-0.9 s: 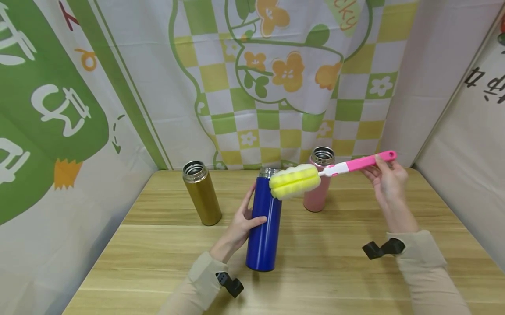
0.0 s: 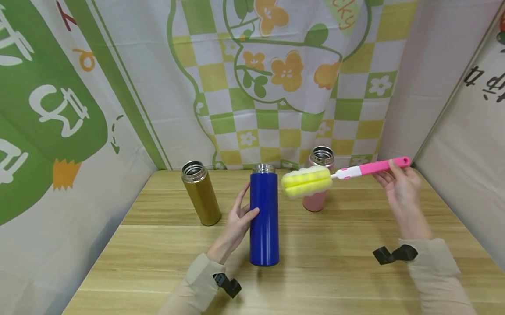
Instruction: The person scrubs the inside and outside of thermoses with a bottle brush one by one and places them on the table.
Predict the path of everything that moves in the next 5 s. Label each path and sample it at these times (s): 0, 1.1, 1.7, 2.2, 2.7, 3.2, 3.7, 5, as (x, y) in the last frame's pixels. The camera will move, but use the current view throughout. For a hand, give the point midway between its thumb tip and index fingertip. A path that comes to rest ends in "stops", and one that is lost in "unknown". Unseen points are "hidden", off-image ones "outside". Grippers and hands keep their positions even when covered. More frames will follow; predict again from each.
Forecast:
bottle brush with pink handle and yellow sponge: (346, 173) (340, 169) (328, 168) (323, 190) (322, 212) (323, 190) (326, 173) (345, 175)
right hand: (379, 160) (373, 157) (362, 155) (350, 168) (342, 179) (349, 165) (356, 158) (378, 165)

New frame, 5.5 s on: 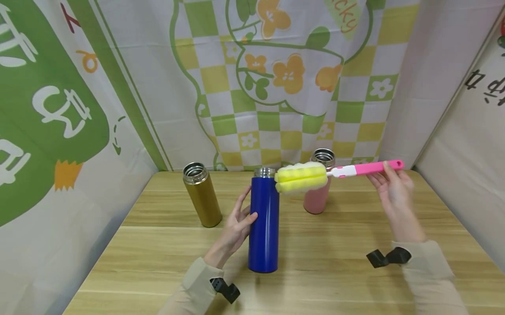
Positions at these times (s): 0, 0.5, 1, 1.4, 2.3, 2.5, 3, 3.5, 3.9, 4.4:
blue thermos: (264, 220) (264, 219) (264, 216) (262, 211) (261, 215) (260, 215) (260, 218) (257, 209) (251, 199) (247, 186)
bottle brush with pink handle and yellow sponge: (340, 171) (334, 173) (329, 190) (327, 205) (330, 190) (331, 183) (336, 172) (343, 177) (346, 191) (348, 202)
left hand: (247, 199) (247, 197) (245, 193) (243, 190) (243, 193) (243, 194) (241, 195) (237, 189) (230, 181) (224, 171)
right hand: (374, 163) (366, 162) (357, 172) (352, 179) (357, 168) (360, 163) (368, 161) (379, 167) (382, 175) (383, 182)

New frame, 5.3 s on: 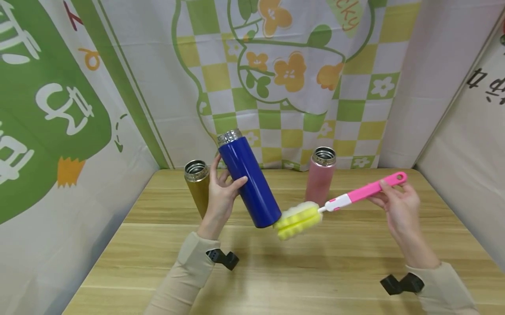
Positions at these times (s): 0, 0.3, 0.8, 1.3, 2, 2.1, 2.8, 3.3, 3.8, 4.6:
blue thermos: (249, 179) (250, 179) (251, 177) (250, 179) (249, 185) (249, 186) (248, 184) (248, 182) (251, 187) (247, 192)
bottle brush with pink handle and yellow sponge: (339, 203) (334, 201) (323, 206) (325, 208) (336, 208) (335, 208) (326, 212) (354, 206) (381, 208) (394, 209)
left hand: (226, 166) (226, 166) (225, 166) (228, 169) (224, 174) (224, 174) (225, 175) (231, 174) (239, 178) (235, 183)
right hand: (372, 179) (368, 180) (354, 185) (356, 186) (368, 186) (367, 186) (357, 190) (390, 185) (423, 185) (437, 190)

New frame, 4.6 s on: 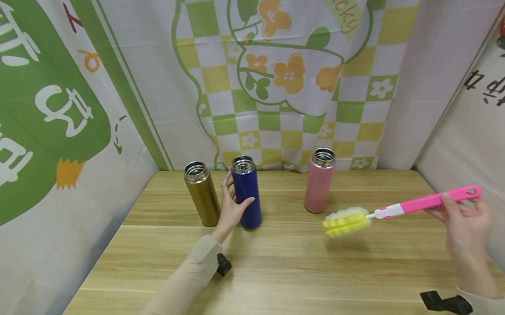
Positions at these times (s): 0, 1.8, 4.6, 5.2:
bottle brush with pink handle and yellow sponge: (393, 210) hidden (394, 203) (388, 183)
pink thermos: (320, 181) (320, 181) (296, 229) (289, 228)
left hand: (235, 184) (286, 188) (285, 220) (278, 219)

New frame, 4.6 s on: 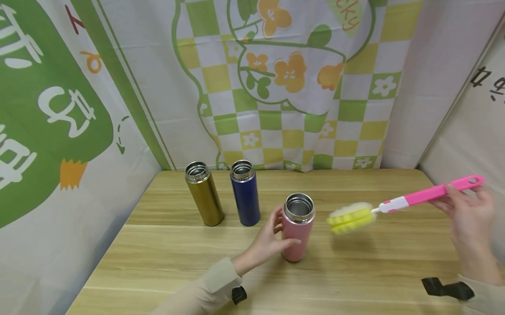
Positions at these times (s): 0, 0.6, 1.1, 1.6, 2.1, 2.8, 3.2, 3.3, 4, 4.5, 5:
bottle brush with pink handle and yellow sponge: (397, 203) (391, 183) (392, 148) (366, 139) (343, 141) (311, 149) (307, 155) (305, 156) (295, 172) (290, 198) (295, 202)
right hand: (437, 181) (434, 158) (445, 118) (415, 96) (378, 88) (323, 85) (310, 97) (307, 99) (284, 123) (279, 156) (288, 167)

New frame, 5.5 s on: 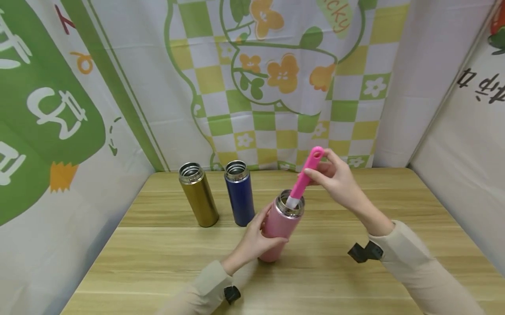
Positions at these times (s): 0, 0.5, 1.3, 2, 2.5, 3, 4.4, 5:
bottle brush with pink handle and yellow sponge: (294, 200) (299, 199) (313, 203) (332, 202) (328, 201) (307, 209) (323, 204) (327, 203)
pink thermos: (279, 227) (271, 218) (262, 225) (258, 228) (258, 227) (266, 226) (260, 229) (255, 231)
left hand: (273, 218) (265, 219) (263, 224) (261, 227) (260, 225) (267, 225) (260, 229) (257, 230)
right hand: (298, 166) (321, 173) (348, 179) (372, 178) (369, 177) (331, 190) (361, 180) (365, 179)

